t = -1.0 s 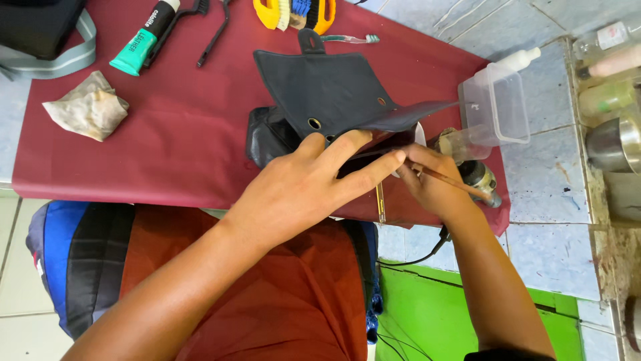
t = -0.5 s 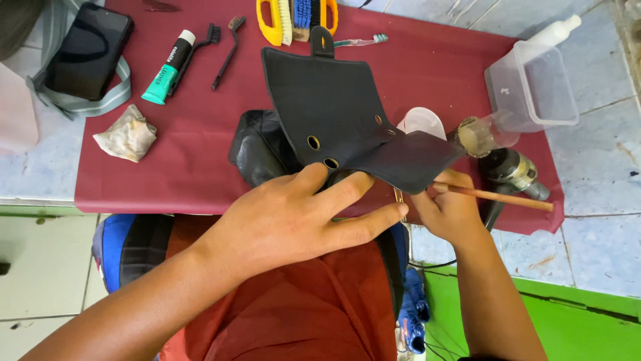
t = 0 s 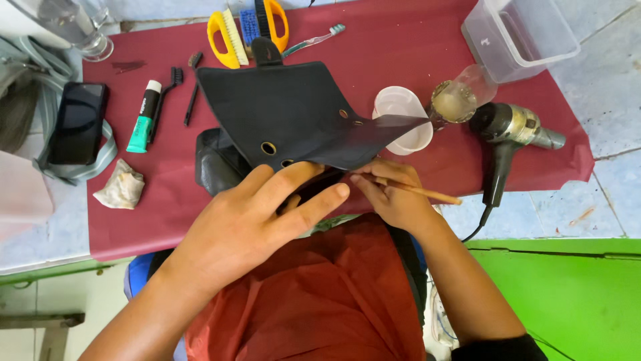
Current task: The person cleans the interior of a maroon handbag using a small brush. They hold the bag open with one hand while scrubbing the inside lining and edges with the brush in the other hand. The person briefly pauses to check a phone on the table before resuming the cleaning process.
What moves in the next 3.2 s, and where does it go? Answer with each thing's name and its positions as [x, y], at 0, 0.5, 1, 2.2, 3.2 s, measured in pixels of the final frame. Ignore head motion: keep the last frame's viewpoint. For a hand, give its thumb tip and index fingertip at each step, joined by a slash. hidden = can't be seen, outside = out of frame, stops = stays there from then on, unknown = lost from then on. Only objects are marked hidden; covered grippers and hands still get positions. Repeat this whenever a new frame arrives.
black handbag with maroon lining: [295, 130] [303, 138] [297, 140] [292, 143] [285, 140]
thin wooden-handled paintbrush: [404, 187] [431, 203] [448, 220] [388, 200] [366, 196]
left hand: [281, 192]/[341, 186] [284, 205]/[338, 200] [283, 208]/[328, 201] [271, 196]/[285, 185] [241, 205]/[234, 185]
right hand: [355, 176]/[353, 177] [386, 184]/[383, 188] [392, 205]/[388, 209] [349, 178]/[347, 179] [312, 194]/[306, 195]

